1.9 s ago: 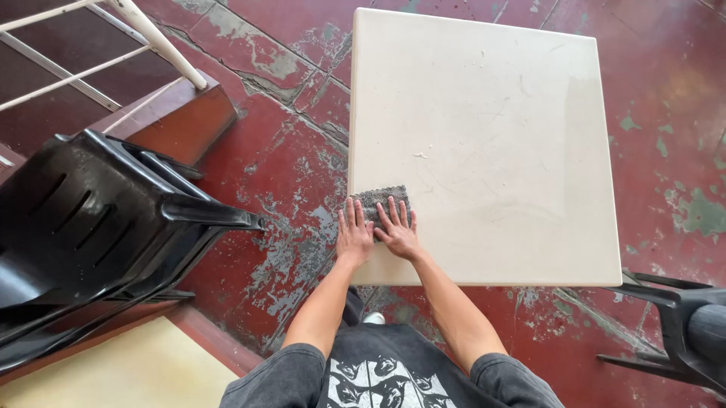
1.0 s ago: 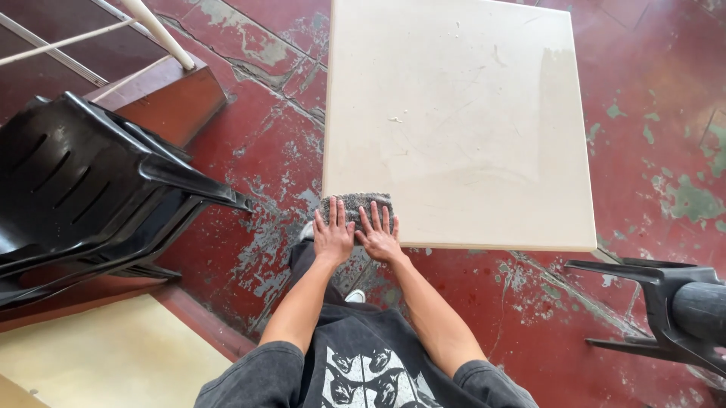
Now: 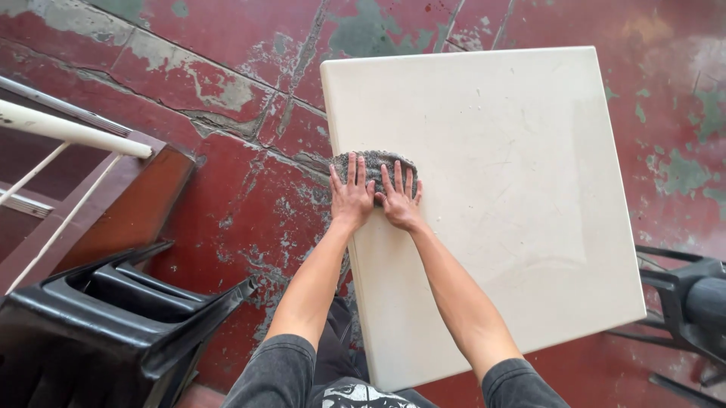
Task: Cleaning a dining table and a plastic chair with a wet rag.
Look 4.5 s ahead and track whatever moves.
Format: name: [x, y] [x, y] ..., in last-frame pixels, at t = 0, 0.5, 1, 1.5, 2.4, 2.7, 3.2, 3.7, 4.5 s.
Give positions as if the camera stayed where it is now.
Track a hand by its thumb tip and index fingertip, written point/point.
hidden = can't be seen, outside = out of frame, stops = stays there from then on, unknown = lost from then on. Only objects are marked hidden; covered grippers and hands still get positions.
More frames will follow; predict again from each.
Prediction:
gray rag: [374, 173] [382, 225] [419, 349] [447, 368] [468, 194] [461, 225] [533, 291] [610, 302] [479, 387]
left hand: [374, 183]/[360, 157] [382, 238]/[368, 212] [426, 365]/[420, 340] [458, 388]/[455, 361] [481, 211]/[474, 187] [473, 242]/[461, 217] [552, 300]/[533, 280] [623, 322]/[618, 297] [489, 405]/[478, 377]
right hand: [378, 194]/[384, 166] [386, 245]/[391, 217] [428, 368]/[434, 339] [457, 390]/[462, 359] [473, 215]/[477, 187] [466, 243]/[466, 215] [549, 300]/[539, 277] [610, 321]/[613, 296] outside/[489, 384]

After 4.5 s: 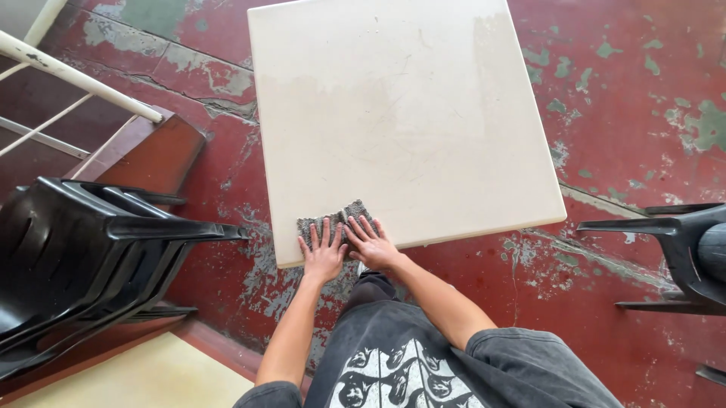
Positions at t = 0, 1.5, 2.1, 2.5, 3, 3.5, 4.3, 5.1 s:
gray rag: [336, 228] [508, 164] [536, 151] [551, 154] [519, 82] [505, 47] [534, 87] [413, 122]
left hand: [346, 245]/[339, 222] [520, 175]/[510, 155] [552, 155]/[529, 144] [571, 153]/[543, 149] [545, 74]/[519, 69] [527, 39]/[503, 35] [548, 76]/[527, 90] [423, 112]/[400, 118]
right hand: [350, 254]/[345, 226] [520, 179]/[517, 156] [557, 158]/[539, 141] [575, 156]/[551, 144] [540, 86]/[522, 71] [517, 51]/[496, 37] [545, 79]/[521, 82] [432, 118]/[408, 112]

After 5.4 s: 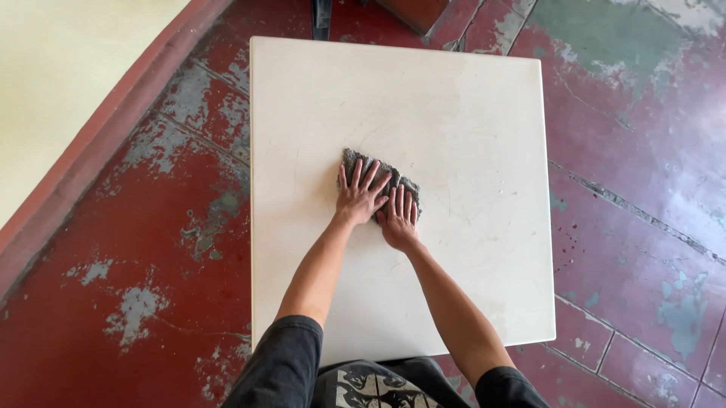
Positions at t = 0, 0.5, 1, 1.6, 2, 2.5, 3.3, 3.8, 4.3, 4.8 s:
gray rag: [380, 185] [395, 240] [445, 331] [460, 324] [457, 253] [461, 190] [496, 316] [550, 359] [455, 368] [465, 366]
left hand: [387, 198]/[389, 172] [403, 255]/[403, 230] [454, 349]/[450, 321] [468, 348]/[464, 316] [463, 276]/[462, 247] [465, 206]/[466, 181] [507, 335]/[495, 307] [542, 386]/[551, 358] [446, 398]/[455, 368] [472, 389]/[469, 358]
right hand: [380, 211]/[394, 188] [397, 266]/[409, 239] [448, 356]/[458, 327] [464, 346]/[469, 317] [459, 277]/[466, 250] [462, 209]/[471, 185] [505, 337]/[506, 309] [551, 378]/[556, 356] [461, 396]/[461, 366] [478, 386]/[477, 361]

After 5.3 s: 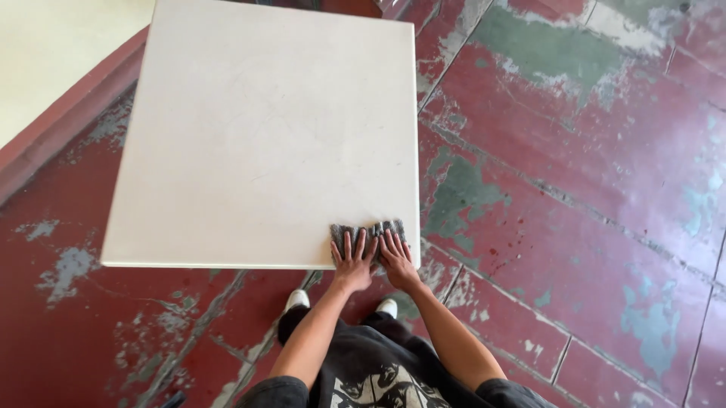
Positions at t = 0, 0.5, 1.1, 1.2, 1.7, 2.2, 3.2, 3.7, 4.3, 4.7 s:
gray rag: [369, 241] [395, 246] [392, 180] [392, 164] [392, 143] [405, 188] [345, 86] [367, 101] [417, 128] [405, 84]
left hand: [377, 266]/[376, 238] [412, 269]/[404, 240] [406, 198]/[398, 173] [408, 180]/[398, 157] [407, 158]/[395, 136] [423, 194]/[403, 184] [358, 88]/[342, 81] [380, 105]/[362, 97] [438, 135]/[416, 125] [429, 86]/[405, 81]
right hand: [380, 257]/[380, 235] [407, 262]/[408, 234] [402, 197]/[401, 171] [401, 182]/[400, 156] [402, 154]/[401, 132] [425, 196]/[407, 175] [356, 91]/[346, 72] [380, 105]/[367, 88] [441, 120]/[414, 114] [427, 82]/[402, 72]

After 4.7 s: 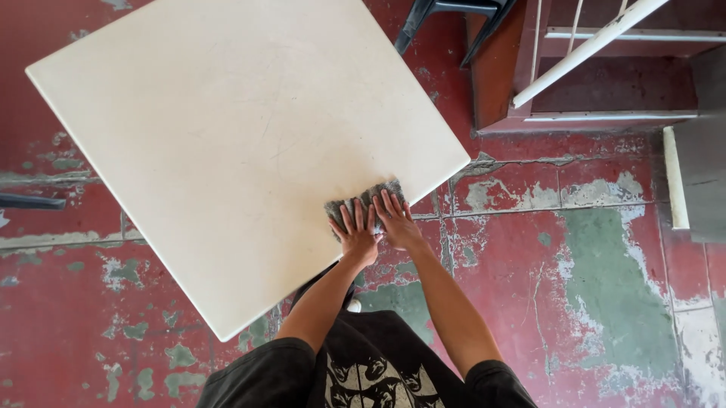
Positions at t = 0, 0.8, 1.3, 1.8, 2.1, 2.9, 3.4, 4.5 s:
gray rag: [366, 207] [357, 213] [389, 188] [443, 148] [444, 155] [289, 226] [275, 220] [423, 130]
left hand: [384, 232]/[371, 205] [363, 246]/[351, 214] [398, 220]/[386, 189] [464, 172]/[452, 141] [456, 178]/[444, 151] [306, 250]/[280, 232] [296, 234]/[270, 219] [438, 147]/[423, 125]
right hand: [384, 227]/[373, 197] [364, 243]/[355, 206] [408, 213]/[392, 180] [465, 168]/[455, 134] [445, 172]/[443, 148] [294, 247]/[277, 226] [286, 231]/[269, 214] [437, 141]/[428, 121]

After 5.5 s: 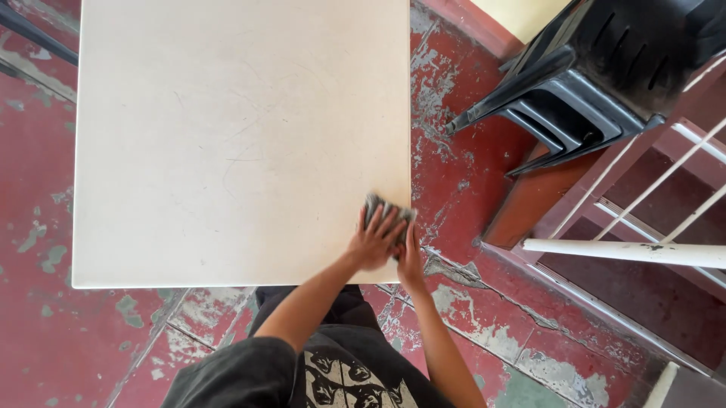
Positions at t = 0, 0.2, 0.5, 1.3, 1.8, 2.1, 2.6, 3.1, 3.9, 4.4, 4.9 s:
gray rag: [389, 220] [382, 249] [309, 268] [201, 287] [303, 288] [321, 266] [362, 150] [369, 116] [377, 140] [324, 45] [337, 110]
left hand: [399, 248]/[404, 221] [387, 285]/[396, 253] [298, 300]/[304, 266] [196, 313]/[201, 287] [307, 311]/[308, 284] [323, 285]/[324, 260] [367, 163]/[369, 140] [378, 126]/[372, 105] [399, 147]/[379, 131] [339, 44]/[323, 31] [360, 112]/[338, 107]
right hand: [400, 242]/[411, 219] [387, 275]/[401, 251] [298, 294]/[311, 261] [221, 312]/[198, 287] [327, 306]/[313, 279] [337, 282]/[334, 256] [374, 175]/[377, 145] [381, 136]/[380, 106] [398, 147]/[378, 126] [344, 59]/[326, 34] [363, 113]/[335, 101]

